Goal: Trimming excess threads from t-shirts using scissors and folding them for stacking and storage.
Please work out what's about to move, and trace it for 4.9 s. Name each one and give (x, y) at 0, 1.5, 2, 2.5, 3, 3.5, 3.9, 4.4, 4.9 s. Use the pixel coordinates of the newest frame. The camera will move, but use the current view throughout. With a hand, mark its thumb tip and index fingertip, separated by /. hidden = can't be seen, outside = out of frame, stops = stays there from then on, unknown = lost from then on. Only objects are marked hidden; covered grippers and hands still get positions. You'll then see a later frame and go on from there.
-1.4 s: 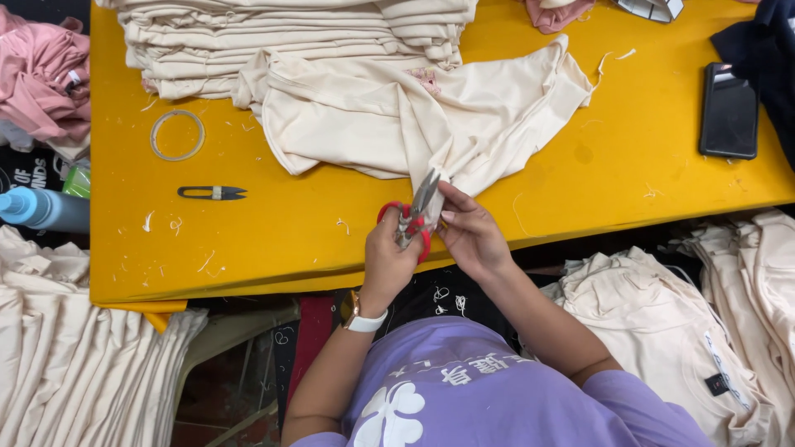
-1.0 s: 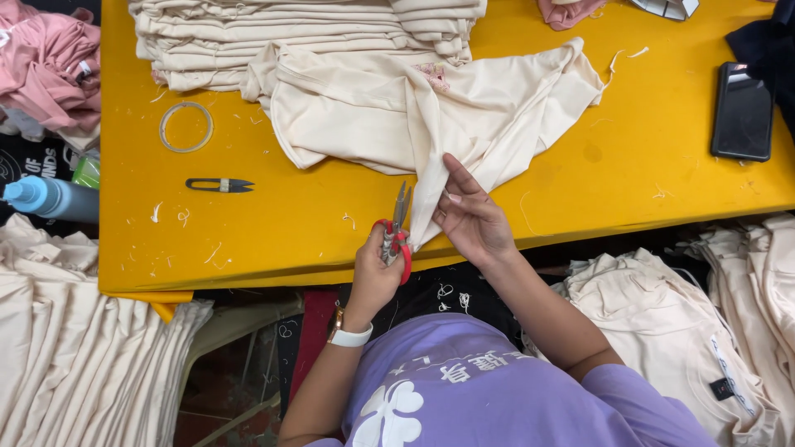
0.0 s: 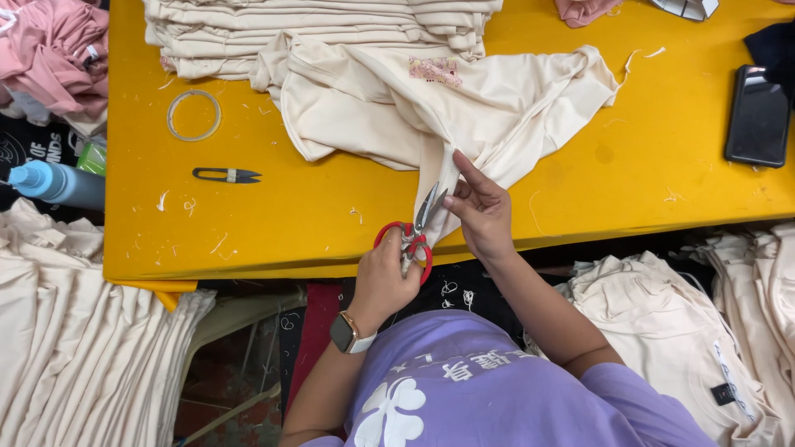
red-handled scissors: (417, 231) (419, 223) (401, 234) (283, 205) (386, 225) (426, 244) (438, 248) (444, 243) (455, 241)
cream t-shirt with pink print: (437, 113) (436, 112) (435, 111) (431, 83) (439, 110) (446, 112) stops
left hand: (414, 264)/(408, 239) (428, 246)/(423, 221) (426, 254)/(411, 241) (335, 232)/(322, 209) (413, 249)/(399, 235) (454, 265)/(435, 251) (447, 277)/(435, 249) (439, 272)/(438, 247) (442, 271)/(443, 249)
right hand: (439, 204)/(458, 158) (446, 204)/(462, 160) (393, 122)/(380, 100) (600, 15)/outside (557, 63)/(565, 43) (461, 225)/(471, 197) (482, 223)/(498, 189) (484, 219)/(510, 176) (484, 221)/(513, 177)

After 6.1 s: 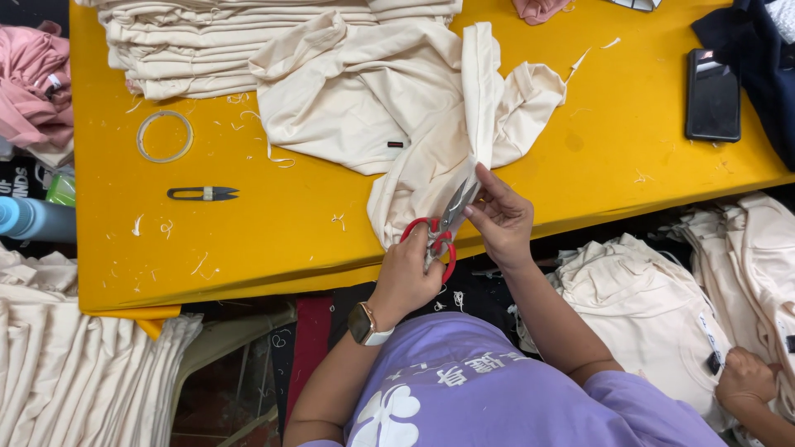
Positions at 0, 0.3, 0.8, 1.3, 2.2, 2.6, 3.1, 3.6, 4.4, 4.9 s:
right hand: (463, 209)/(482, 168) (467, 205)/(482, 169) (470, 203)/(484, 168) (472, 200)/(487, 166) (466, 207)/(486, 161) (468, 201)/(486, 160) (471, 194)/(481, 164) (466, 200)/(484, 156) (468, 200)/(488, 156) (462, 205)/(484, 157)

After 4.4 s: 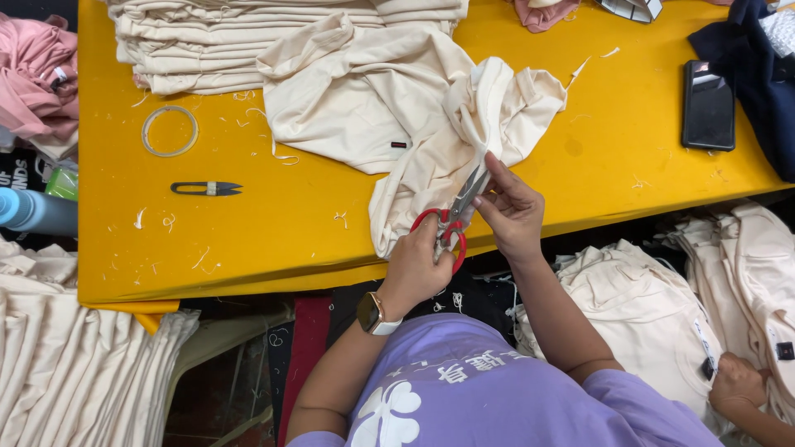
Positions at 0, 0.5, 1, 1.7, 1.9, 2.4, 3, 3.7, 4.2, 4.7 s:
red-handled scissors: (452, 219) (448, 221) (433, 213) (430, 221) (440, 226) (417, 208) (418, 220) (440, 228) (443, 221) (448, 217)
left hand: (445, 255)/(443, 229) (445, 256)/(444, 238) (443, 237)/(438, 216) (445, 242)/(433, 220) (440, 254)/(433, 233) (445, 225)/(429, 212) (429, 250)/(421, 224) (435, 259)/(436, 240) (438, 254)/(438, 231) (446, 252)/(440, 227)
right hand: (470, 201)/(491, 158) (464, 206)/(487, 159) (460, 213)/(481, 166) (465, 200)/(481, 161) (468, 206)/(490, 161) (472, 192)/(475, 148) (464, 197)/(483, 152) (467, 204)/(488, 161) (467, 200)/(489, 154) (468, 198)/(489, 152)

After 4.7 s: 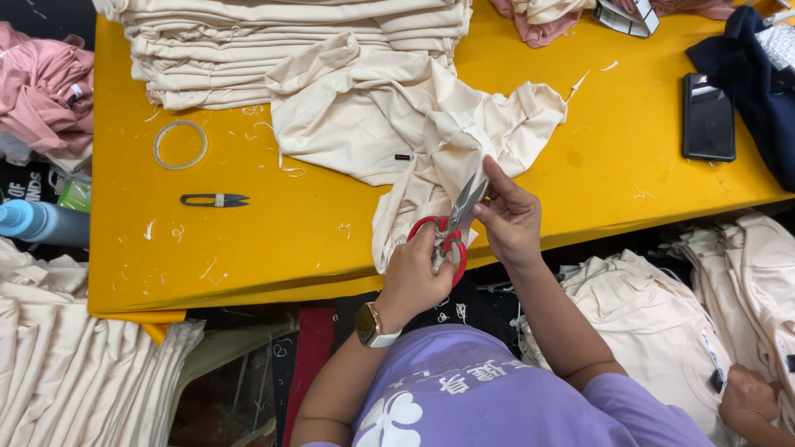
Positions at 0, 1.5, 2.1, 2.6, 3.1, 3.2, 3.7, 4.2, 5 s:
red-handled scissors: (451, 228) (452, 225) (452, 222) (457, 218) (452, 217) (452, 216) (457, 208) (457, 207) (462, 178)
left hand: (449, 263)/(444, 238) (449, 258)/(450, 238) (447, 254)/(450, 238) (457, 250)/(454, 230) (455, 247)/(450, 232) (457, 243)/(449, 229) (462, 236)/(451, 218) (458, 238)/(453, 219) (452, 189)/(459, 159)
right hand: (470, 209)/(491, 165) (478, 201)/(493, 167) (472, 209)/(489, 167) (472, 208)/(492, 164) (467, 213)/(487, 172) (466, 213)/(487, 171) (472, 210)/(497, 166) (468, 211)/(488, 169) (463, 199)/(479, 149)

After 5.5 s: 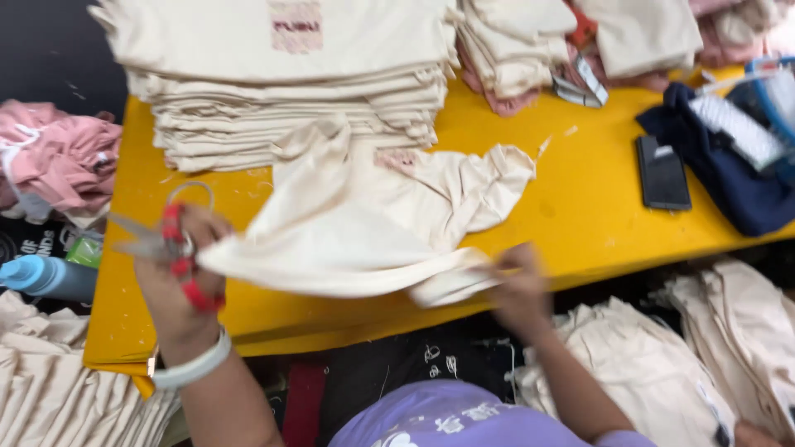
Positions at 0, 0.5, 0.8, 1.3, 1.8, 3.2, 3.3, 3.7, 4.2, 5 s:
red-handled scissors: (171, 248) (346, 283) (342, 290) (439, 252) (412, 280) (427, 277) (427, 277) (429, 276) (428, 278) (434, 268)
cream t-shirt with pink print: (370, 214) (420, 173) (423, 186) (429, 184) (427, 189) stops
left hand: (197, 224)/(197, 230) (378, 288)/(366, 277) (379, 290)/(364, 282) (464, 265)/(448, 255) (419, 303)/(410, 277) (423, 306)/(424, 289) (423, 307)/(425, 291) (427, 306)/(425, 286) (425, 306)/(426, 288) (432, 299)/(430, 279)
right hand: (495, 266)/(492, 270) (449, 240)/(451, 236) (423, 271)/(438, 264) (494, 232)/(504, 201) (447, 256)/(462, 211) (446, 262)/(458, 217) (448, 259)/(457, 220) (450, 253)/(457, 219) (452, 249)/(457, 223) (452, 252)/(465, 215)

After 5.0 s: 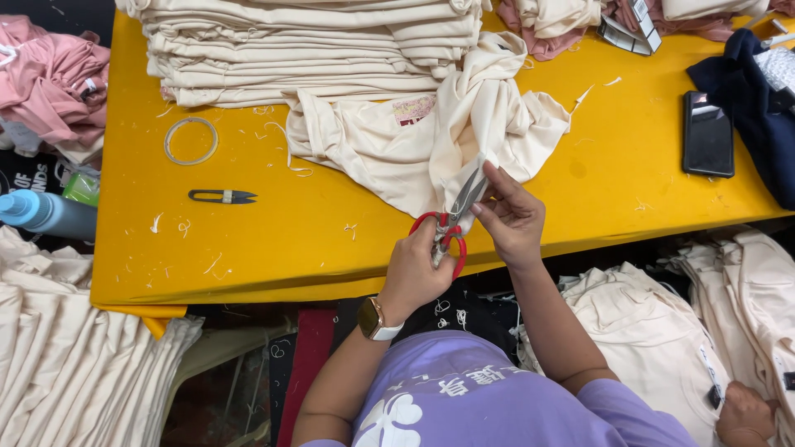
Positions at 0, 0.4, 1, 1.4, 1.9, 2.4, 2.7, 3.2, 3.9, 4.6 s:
red-handled scissors: (451, 222) (452, 226) (431, 222) (415, 216) (402, 245) (430, 247) (438, 243) (437, 243) (444, 238) (449, 231)
left hand: (446, 255)/(446, 233) (446, 261)/(447, 243) (441, 248)/(433, 224) (445, 236)/(429, 219) (428, 266)/(419, 248) (426, 276)/(423, 253) (431, 278)/(430, 256) (431, 274)/(431, 253) (436, 270)/(437, 249) (445, 267)/(444, 238)
right hand: (471, 206)/(490, 166) (481, 201)/(496, 171) (464, 216)/(496, 161) (450, 230)/(464, 181) (450, 216)/(466, 172) (457, 221)/(475, 179) (458, 223)/(480, 181) (466, 220)/(486, 183) stops

